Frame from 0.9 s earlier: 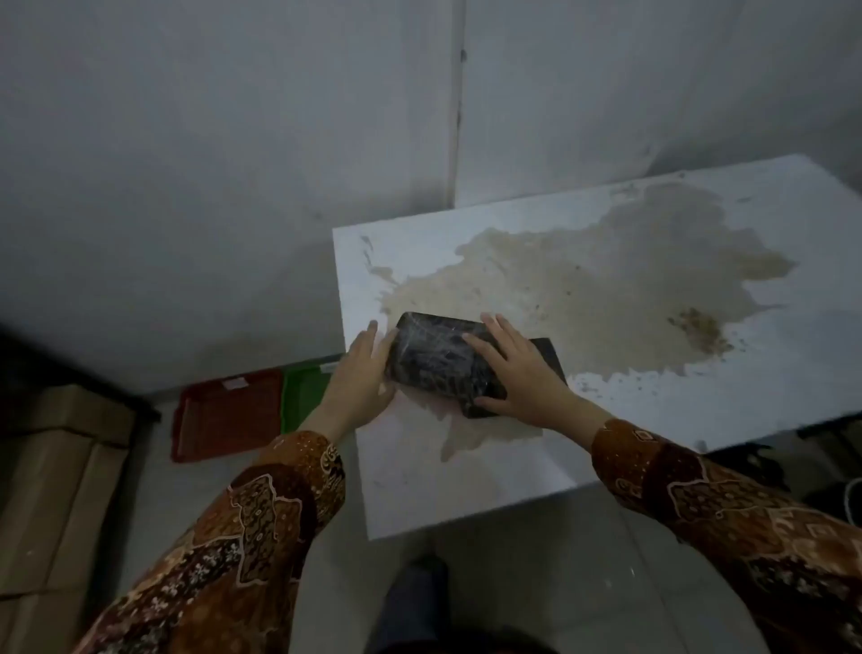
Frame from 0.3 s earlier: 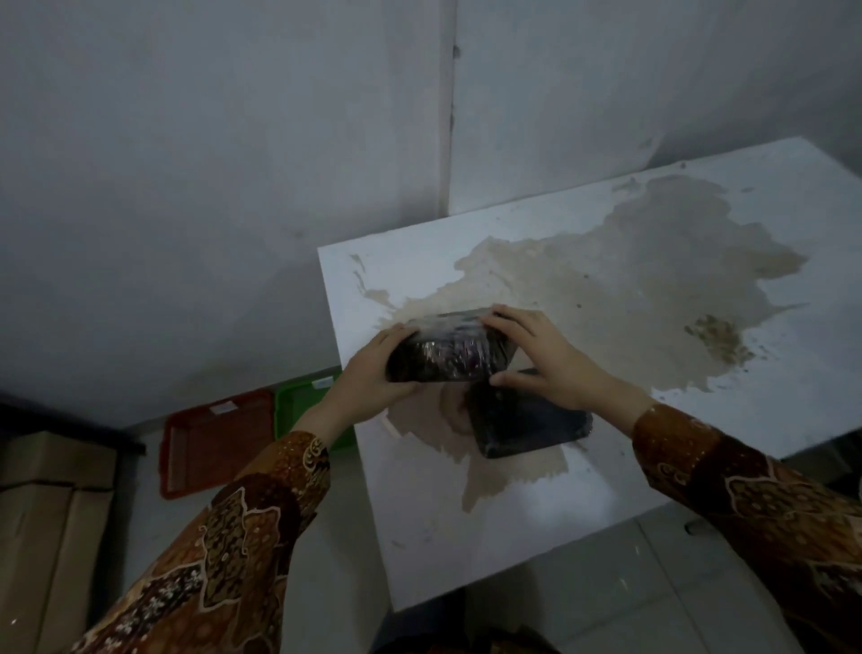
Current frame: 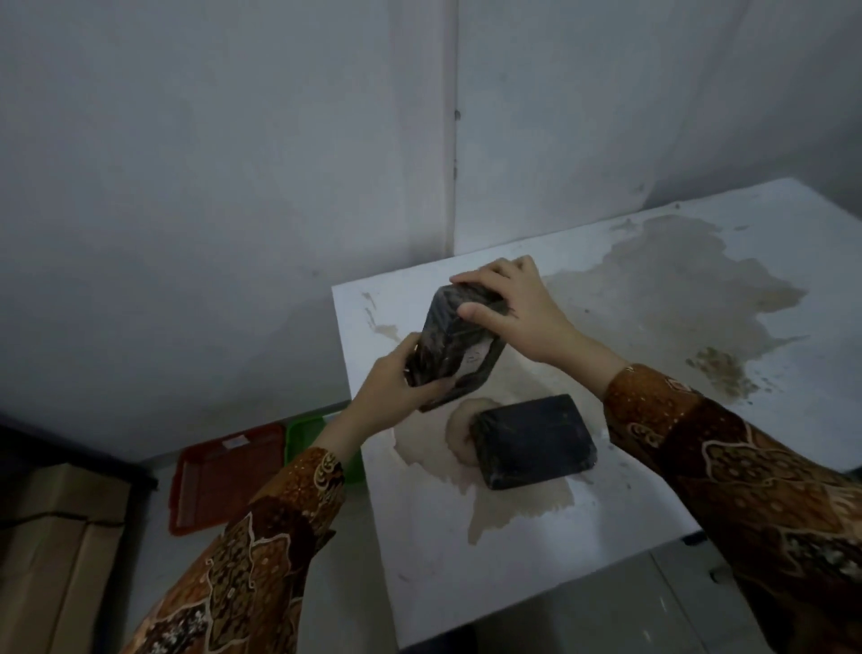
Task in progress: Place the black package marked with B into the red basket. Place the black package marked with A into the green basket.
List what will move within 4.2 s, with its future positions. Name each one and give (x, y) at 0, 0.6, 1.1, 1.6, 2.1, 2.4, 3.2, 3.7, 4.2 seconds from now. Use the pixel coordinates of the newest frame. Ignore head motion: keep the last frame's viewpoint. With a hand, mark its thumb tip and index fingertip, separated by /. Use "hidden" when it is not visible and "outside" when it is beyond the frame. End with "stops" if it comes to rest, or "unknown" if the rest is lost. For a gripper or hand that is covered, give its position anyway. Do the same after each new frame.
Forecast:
black package marked B: (455, 344) (466, 346) (466, 363) (441, 385) (230, 493) (146, 503) (224, 482) stops
left hand: (454, 376)/(441, 341) (453, 378)/(447, 347) (443, 352)/(450, 313) (405, 358)/(376, 346) (162, 529)/(134, 519) (78, 523)/(72, 513) (204, 491)/(201, 484) (188, 505)/(195, 492) (125, 512)/(139, 496)
right hand: (460, 304)/(453, 276) (489, 333)/(484, 320) (491, 364)/(502, 329) (488, 358)/(484, 341) (283, 455)/(287, 456) (187, 485)/(199, 486) (236, 479)/(246, 468) (224, 490)/(232, 480) (199, 514)/(215, 488)

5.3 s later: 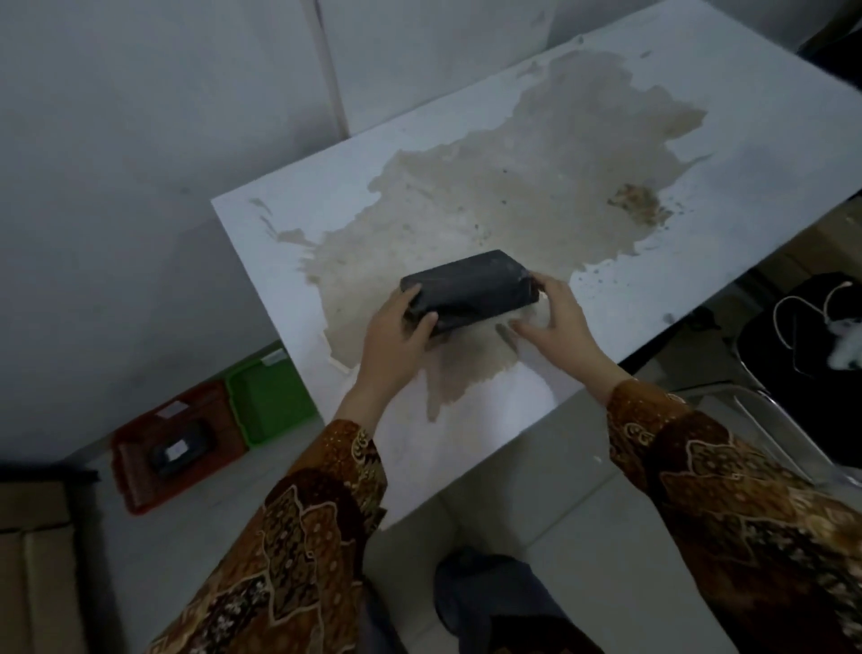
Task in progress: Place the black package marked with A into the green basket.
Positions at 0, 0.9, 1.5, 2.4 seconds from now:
black package marked A: (469, 290) (187, 363) (247, 419) (291, 393)
left hand: (431, 311)/(418, 287) (92, 403)/(92, 389) (194, 434)/(186, 427) (267, 407)/(269, 402)
right hand: (509, 322)/(523, 280) (175, 324)/(199, 314) (260, 404)/(271, 393) (290, 390)/(297, 377)

